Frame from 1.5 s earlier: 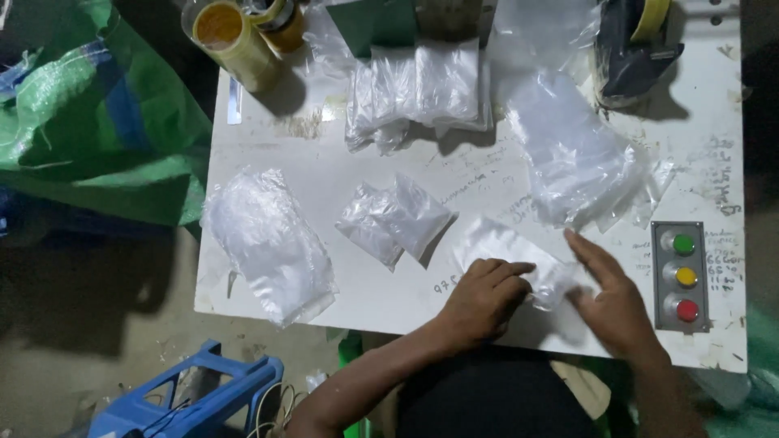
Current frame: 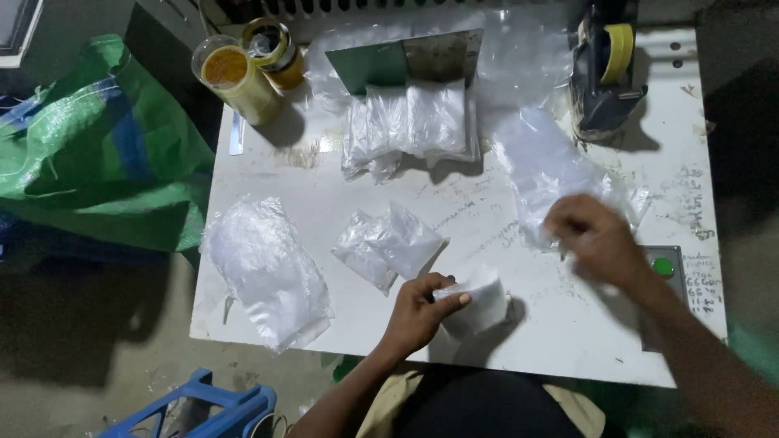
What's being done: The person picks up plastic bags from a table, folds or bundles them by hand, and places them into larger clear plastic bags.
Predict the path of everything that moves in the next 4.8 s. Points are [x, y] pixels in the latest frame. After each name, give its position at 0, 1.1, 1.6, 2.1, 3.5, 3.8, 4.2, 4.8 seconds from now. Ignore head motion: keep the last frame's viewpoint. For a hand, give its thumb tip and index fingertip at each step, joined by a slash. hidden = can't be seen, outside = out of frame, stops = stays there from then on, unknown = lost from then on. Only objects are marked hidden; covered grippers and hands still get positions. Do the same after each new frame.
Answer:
packet of folded clear bags: [475, 304] [486, 273] [411, 246] stops
bundle of clear plastic bags: [560, 173] [560, 173] [547, 177] [550, 210] [541, 243] [522, 256] [533, 269] [531, 280]
left hand: [467, 295]/[463, 297] [488, 272]/[486, 273] [377, 334]/[389, 321] unknown
right hand: [555, 227]/[548, 223] [491, 268]/[506, 291] [545, 161]/[582, 136] [538, 220]/[550, 214] [531, 273]/[536, 250] [524, 275]/[539, 251] [529, 270]/[535, 263] [533, 284]/[535, 262]

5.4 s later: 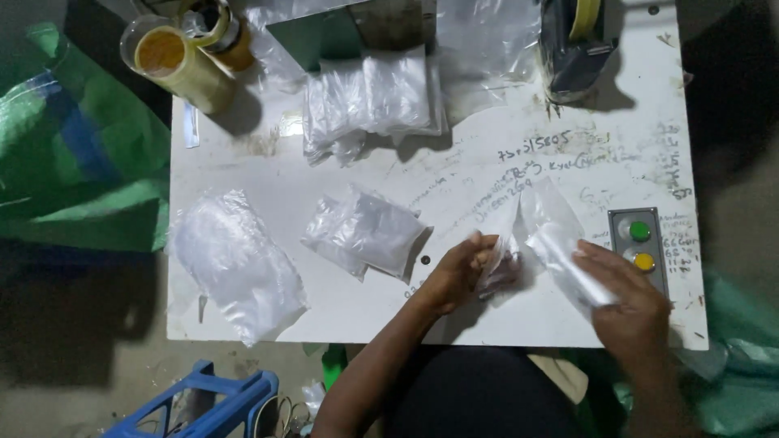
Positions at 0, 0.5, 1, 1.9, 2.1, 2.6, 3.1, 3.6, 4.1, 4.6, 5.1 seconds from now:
bundle of clear plastic bags: [566, 262] [580, 266] [537, 268] [503, 223] [533, 204] [482, 228] [482, 213] [476, 235] [500, 302] [492, 295] [480, 312]
single clear plastic bag: [514, 243] [505, 244] [508, 247] [503, 223] [533, 204] [482, 228] [482, 213] [476, 235] [500, 302] [492, 295] [480, 312]
left hand: [477, 238]/[507, 242] [473, 241]/[471, 247] [486, 261]/[477, 265] [535, 261]/[533, 257] [539, 265]/[537, 260] [508, 274]/[517, 251] [506, 239]/[503, 202] [515, 267]/[510, 232] [469, 243]/[476, 241] [490, 274]/[485, 265] [478, 291]/[470, 280]
right hand: [604, 293]/[584, 256] [580, 275]/[575, 241] [551, 275]/[547, 250] [539, 240]/[531, 236] [549, 251]/[539, 240] [524, 238]/[505, 247] [498, 197]/[502, 157] [513, 200]/[498, 176] [542, 297]/[530, 287] [513, 271]/[517, 247] [492, 286]/[492, 286]

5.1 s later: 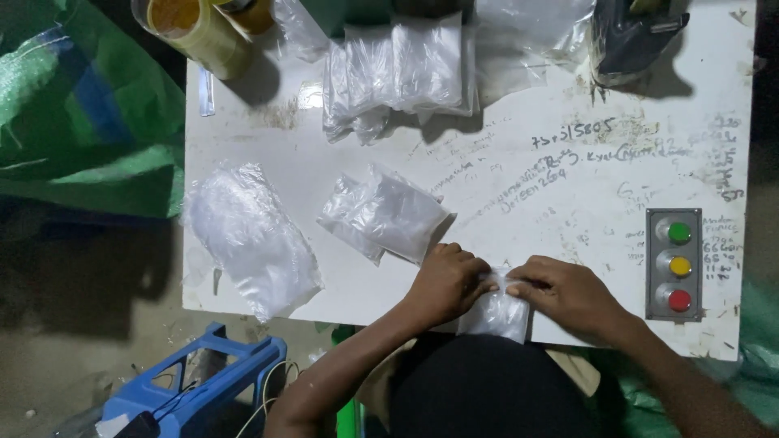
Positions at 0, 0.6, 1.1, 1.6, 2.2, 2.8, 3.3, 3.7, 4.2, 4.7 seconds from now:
small stack of bag packets: [370, 214] [370, 214] [370, 214] [370, 214] [379, 218] [358, 185] [338, 178] stops
bundle of clear plastic bags: [497, 304] [496, 278] [472, 218] [526, 223] [401, 203] hidden hidden hidden hidden hidden
single clear plastic bag: [497, 304] [496, 278] [472, 218] [526, 223] [401, 203] hidden hidden hidden hidden hidden
bundle of clear plastic bags: hidden hidden hidden hidden hidden outside outside outside outside [386, 185]
bundle of clear plastic bags: hidden hidden hidden hidden hidden outside outside outside [526, 43] [554, 161]
left hand: [496, 283]/[488, 271] [484, 261]/[478, 262] [469, 229]/[466, 222] [515, 244]/[515, 235] [356, 254]/[322, 247] [362, 193]/[327, 179] [239, 29]/[265, 40] outside outside [379, 217]/[369, 171]
right hand: [512, 280]/[511, 279] [588, 205]/[570, 209] [681, 8]/[677, 26] [532, 226]/[543, 245] [404, 222]/[419, 182] [401, 199]/[409, 168] [576, 38]/[573, 45] outside [545, 58]/[549, 39] [517, 237]/[516, 152]

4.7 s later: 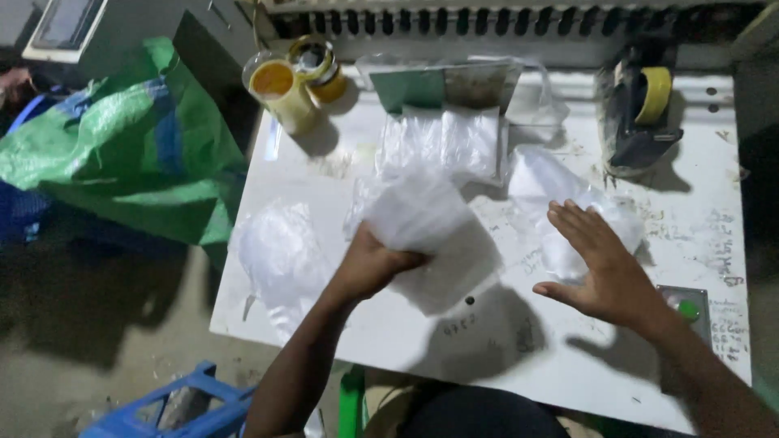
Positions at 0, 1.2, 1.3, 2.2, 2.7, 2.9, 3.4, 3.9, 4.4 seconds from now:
bundle of clear plastic bags: [428, 234] [502, 308] [501, 302] [494, 315] [514, 310] [521, 309] [630, 310] [538, 330] [519, 341]
single clear plastic bag: hidden hidden hidden hidden [285, 278] [287, 277] [481, 332] [502, 308] [503, 297]
left hand: [427, 258]/[418, 219] [491, 332]/[485, 318] [483, 336]/[480, 318] [488, 305]/[473, 295] [341, 293]/[331, 292] [300, 303]/[296, 307] [459, 292]/[471, 305] [470, 309]/[469, 303] [468, 334]/[466, 329]
right hand: [543, 291]/[543, 218] [535, 321]/[531, 289] [525, 324]/[525, 304] [492, 331]/[498, 303] [513, 317]/[517, 295] [519, 318]/[527, 299] [621, 313]/[631, 310] [549, 360]/[534, 322] [526, 347]/[511, 311]

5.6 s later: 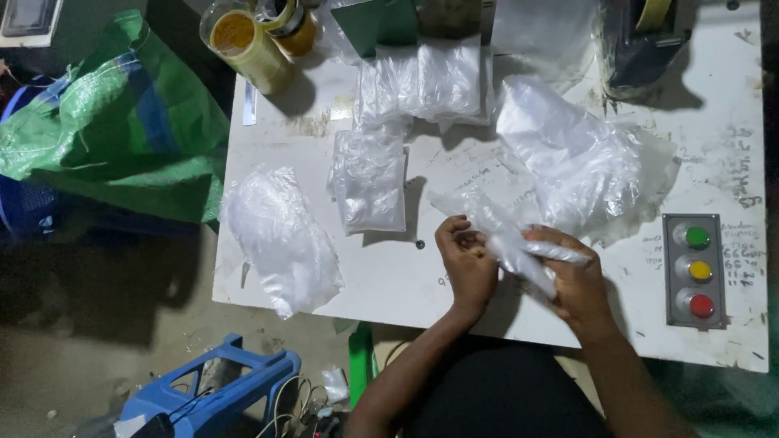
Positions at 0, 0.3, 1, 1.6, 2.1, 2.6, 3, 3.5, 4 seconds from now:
bundle of clear plastic bags: [526, 253] [525, 261] [537, 217] [463, 246] [493, 248] [477, 251] [511, 268] [502, 302] [496, 309]
single clear plastic bag: [481, 219] [492, 224] [535, 217] [459, 247] [487, 247] [472, 250] [507, 267] [499, 300] [495, 308]
left hand: [490, 244]/[466, 228] [483, 256]/[480, 257] [534, 272]/[538, 271] [485, 283]/[497, 258] [478, 253]/[475, 224] [503, 280]/[500, 254] [464, 242]/[469, 242] [485, 265]/[484, 256] [485, 291]/[481, 285]
right hand: [530, 259]/[528, 235] [521, 270]/[519, 251] [561, 239]/[539, 235] [504, 245]/[499, 270] [454, 220]/[456, 180] [510, 194]/[493, 180] [514, 292]/[519, 274] [505, 260]/[502, 251] [503, 281]/[510, 289]

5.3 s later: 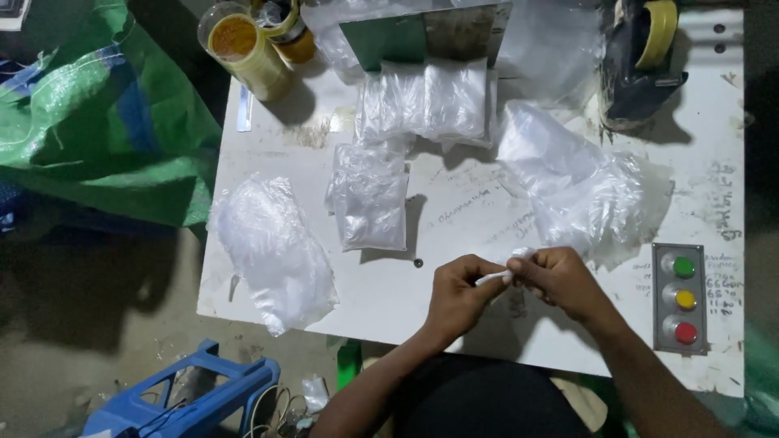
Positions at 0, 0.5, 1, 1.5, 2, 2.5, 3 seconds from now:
bundle of clear plastic bags: [509, 268] [420, 255] [414, 260] stops
bundle of clear plastic bags: [579, 185] [565, 186] [558, 219] [597, 224] [543, 235] [537, 232] [548, 267]
single clear plastic bag: [509, 268] [420, 255] [414, 260] stops
left hand: [509, 274]/[504, 273] [410, 265]/[392, 242] [516, 244]/[482, 213] [563, 241]/[553, 205] [517, 265]/[510, 249] [528, 249]/[491, 230] [539, 273]/[534, 265]
right hand: [505, 257]/[522, 288] [573, 172]/[582, 144] [553, 217]/[562, 204] [583, 252]/[584, 230] [567, 285]/[594, 246] [541, 260]/[551, 232] [550, 285]/[563, 243]

